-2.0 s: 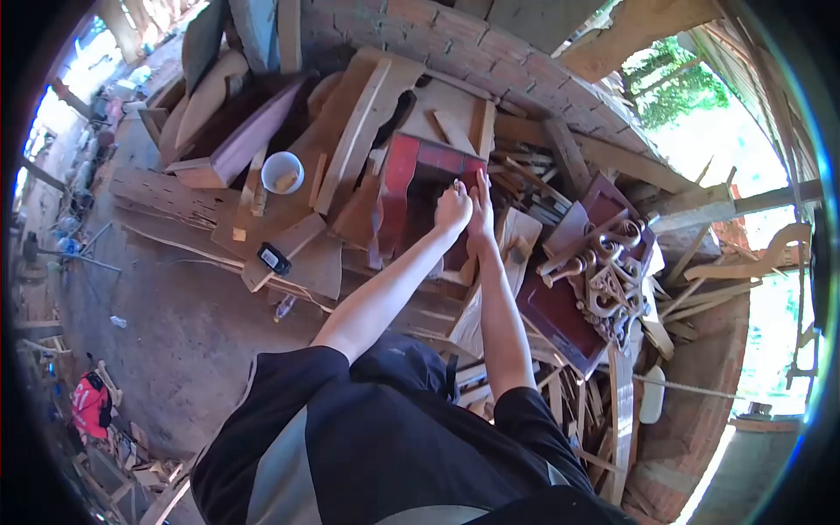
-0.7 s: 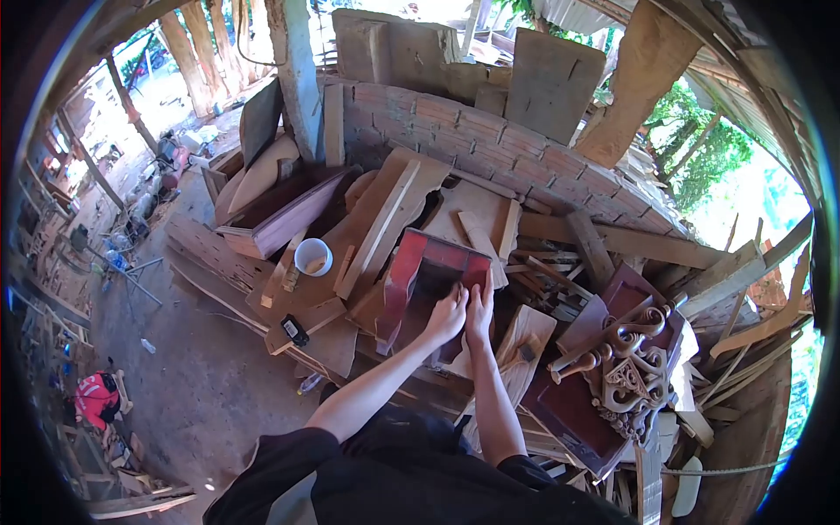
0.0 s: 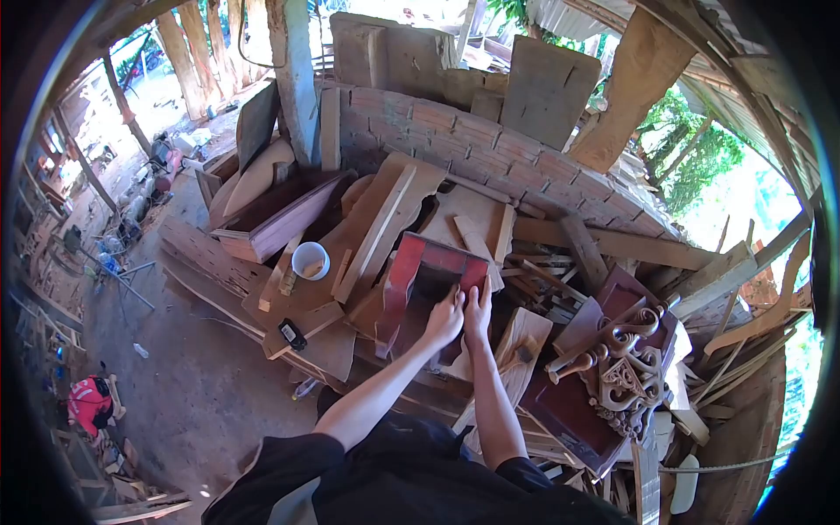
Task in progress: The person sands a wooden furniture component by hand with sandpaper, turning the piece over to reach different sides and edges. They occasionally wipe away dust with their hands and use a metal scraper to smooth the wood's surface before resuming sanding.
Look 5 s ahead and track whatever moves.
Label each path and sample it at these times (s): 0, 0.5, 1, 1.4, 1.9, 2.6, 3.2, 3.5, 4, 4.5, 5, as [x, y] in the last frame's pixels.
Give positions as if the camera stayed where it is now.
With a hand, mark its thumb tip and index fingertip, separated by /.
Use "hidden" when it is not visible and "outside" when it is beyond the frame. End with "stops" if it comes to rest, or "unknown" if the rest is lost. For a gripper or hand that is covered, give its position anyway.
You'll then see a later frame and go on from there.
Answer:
folded piece of sandpaper: [457, 291] [457, 285] [456, 289] [445, 317] [453, 301] [455, 302] [455, 292] [451, 315] [451, 314] [456, 300] [456, 294]
left hand: [463, 293]/[460, 286] [463, 286]/[461, 282] [463, 286]/[460, 286] [449, 323]/[449, 309] [459, 304]/[458, 289] [460, 303]/[453, 289] [461, 294]/[455, 282] [454, 322]/[450, 304] [455, 318]/[452, 302] [461, 303]/[454, 289] [464, 294]/[456, 282]

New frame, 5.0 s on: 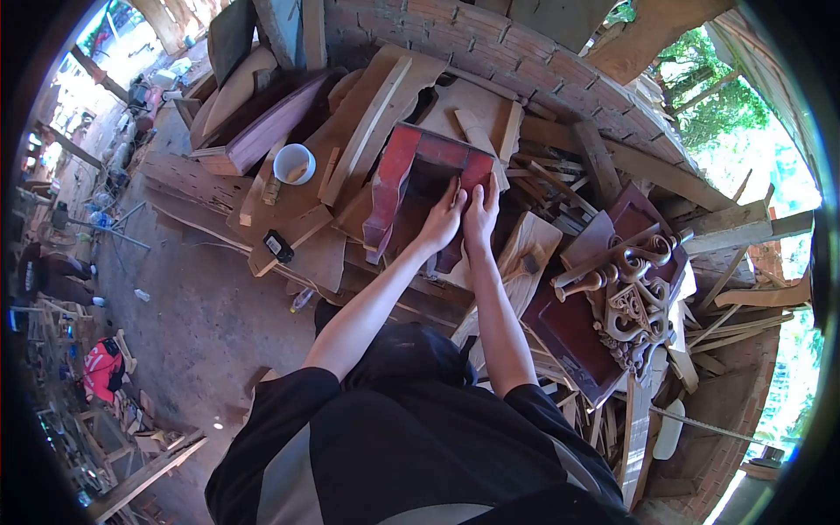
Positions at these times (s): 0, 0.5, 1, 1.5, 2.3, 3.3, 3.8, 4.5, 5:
folded piece of sandpaper: [455, 193] [446, 222] [448, 216] [462, 179] [458, 175] [442, 228] [440, 240] [466, 264] [490, 203]
left hand: [464, 193]/[456, 179] [456, 230]/[443, 207] [453, 219]/[451, 200] [469, 175]/[460, 187] [464, 170]/[455, 192] [448, 224]/[441, 232] [453, 245]/[438, 257] [468, 249]/[457, 246] [471, 245]/[463, 204]
right hand: [479, 185]/[492, 171] [479, 187]/[492, 173] [478, 187]/[491, 173] [480, 186]/[492, 173] [479, 185]/[493, 173] [480, 187]/[491, 175] [482, 186]/[491, 174] [466, 272]/[466, 249] [483, 210]/[478, 206]

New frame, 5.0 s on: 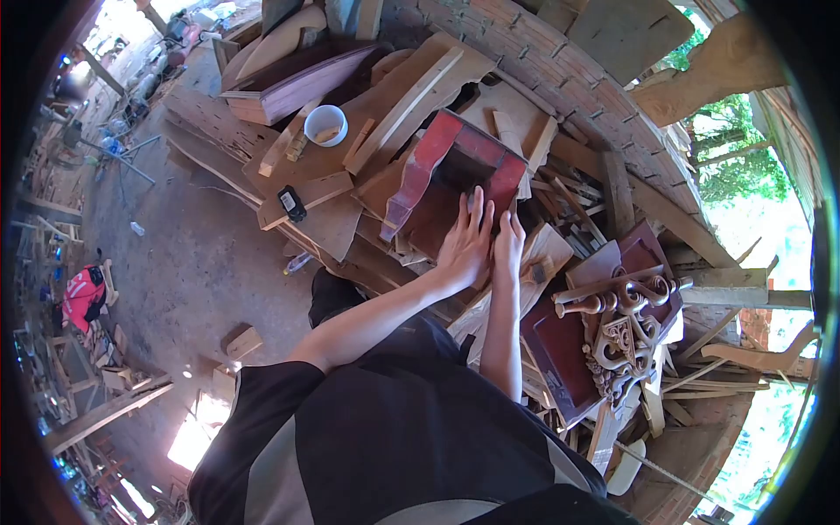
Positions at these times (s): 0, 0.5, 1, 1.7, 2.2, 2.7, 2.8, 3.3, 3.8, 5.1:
folded piece of sandpaper: [513, 207] [512, 205] [508, 207] [502, 202] [492, 217] [513, 186] [509, 188] [516, 190] [512, 181] [503, 219]
left hand: [490, 243]/[491, 201] [480, 243]/[485, 201] [482, 237]/[485, 201] [477, 219]/[473, 199] [477, 225]/[477, 203] [475, 218]/[472, 199] [477, 219]/[475, 199] stops
right hand: [505, 212]/[500, 207] [509, 204]/[500, 199] [509, 208]/[490, 204] [495, 220]/[501, 201] [482, 233]/[494, 217] [507, 196]/[507, 181] [507, 203]/[510, 185] [518, 194]/[511, 179] [512, 183]/[505, 172] [497, 238]/[501, 216]

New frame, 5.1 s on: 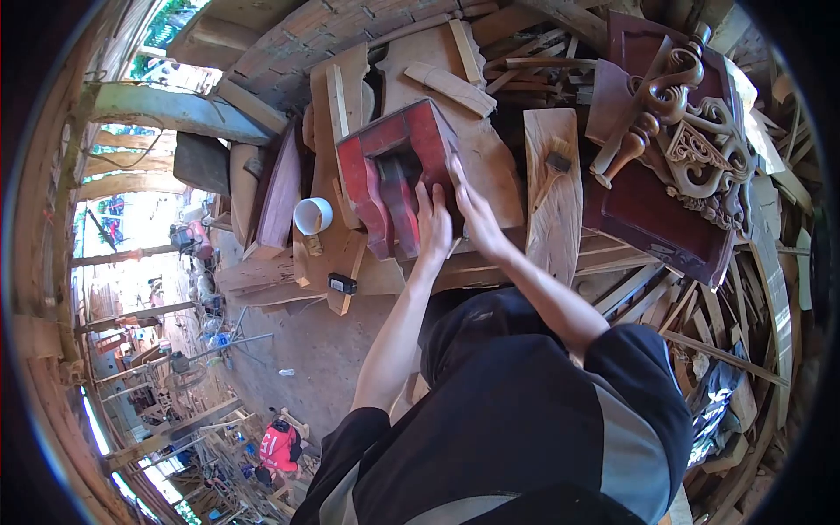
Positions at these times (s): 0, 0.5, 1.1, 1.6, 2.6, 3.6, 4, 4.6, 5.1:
folded piece of sandpaper: [453, 167] [460, 187] [469, 204] [414, 155] [341, 200] [341, 213] [401, 114] [413, 106] [420, 111]
left hand: [438, 181]/[428, 170] [435, 178]/[430, 163] [437, 180]/[430, 162] [385, 199]/[338, 191] [398, 213]/[376, 204] [394, 218]/[371, 207] [396, 211]/[370, 204] [395, 215]/[372, 208] [397, 217]/[376, 208]
right hand: [460, 189]/[453, 163] [465, 199]/[459, 184] [475, 211]/[474, 217] [431, 164]/[417, 145] [355, 208]/[343, 203] [360, 215]/[345, 210] [407, 126]/[399, 110] [410, 122]/[411, 109] [412, 122]/[406, 109]

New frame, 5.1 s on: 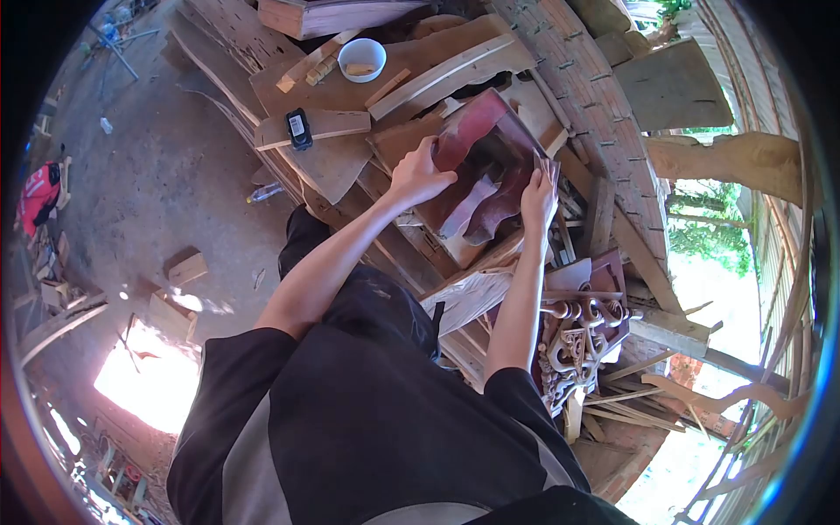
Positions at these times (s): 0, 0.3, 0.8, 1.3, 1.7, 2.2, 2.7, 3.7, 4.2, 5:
folded piece of sandpaper: [542, 164] [471, 82] [522, 138] [484, 97] [513, 133] [539, 159] [473, 82] [444, 130] [464, 124] [488, 104]
right hand: [534, 160]/[536, 148] [474, 92]/[475, 80] [527, 144]/[526, 136] [489, 116]/[489, 97] [516, 143]/[515, 126] [543, 167]/[544, 158] [477, 87]/[480, 84] [452, 142]/[448, 124] [462, 135]/[462, 120] [479, 120]/[483, 110]

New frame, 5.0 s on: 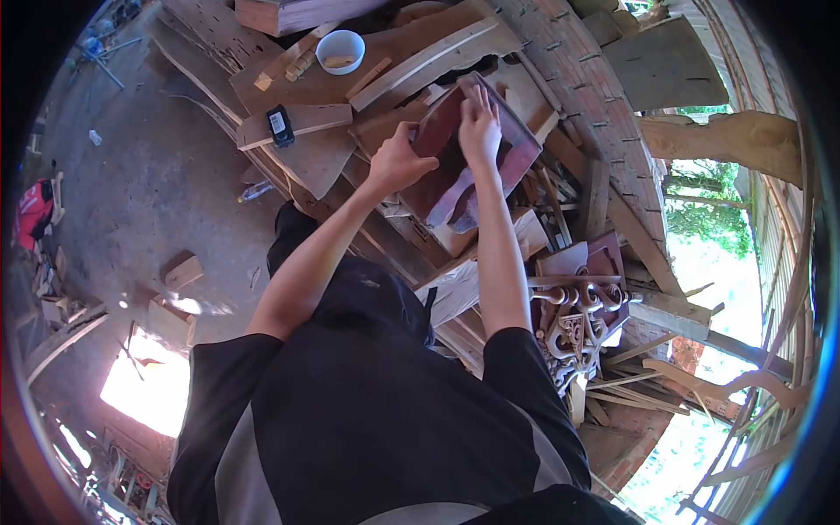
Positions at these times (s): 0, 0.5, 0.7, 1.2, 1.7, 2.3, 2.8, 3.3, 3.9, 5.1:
red wooden furniture piece with curved legs: [475, 148] [477, 151] [472, 147] [475, 150] [473, 147] [461, 145] [462, 143] [461, 143] stops
folded piece of sandpaper: [470, 88] [453, 106] [504, 139] [494, 177] [448, 168] [507, 165] [490, 161] [457, 178] [518, 155] [451, 167]
left hand: [435, 164]/[415, 130] [432, 162]/[414, 127] [432, 163]/[412, 129] [433, 160]/[415, 126] [430, 160]/[415, 127] [412, 141]/[403, 89] [417, 134]/[415, 100] stops
right hand: [461, 105]/[465, 94] [461, 123]/[456, 111] [505, 154]/[509, 139] [489, 192]/[493, 176] [457, 181]/[456, 172] [521, 196]/[515, 167] [509, 191]/[502, 164] [483, 211]/[467, 185] [515, 173]/[517, 152] [465, 206]/[462, 180]

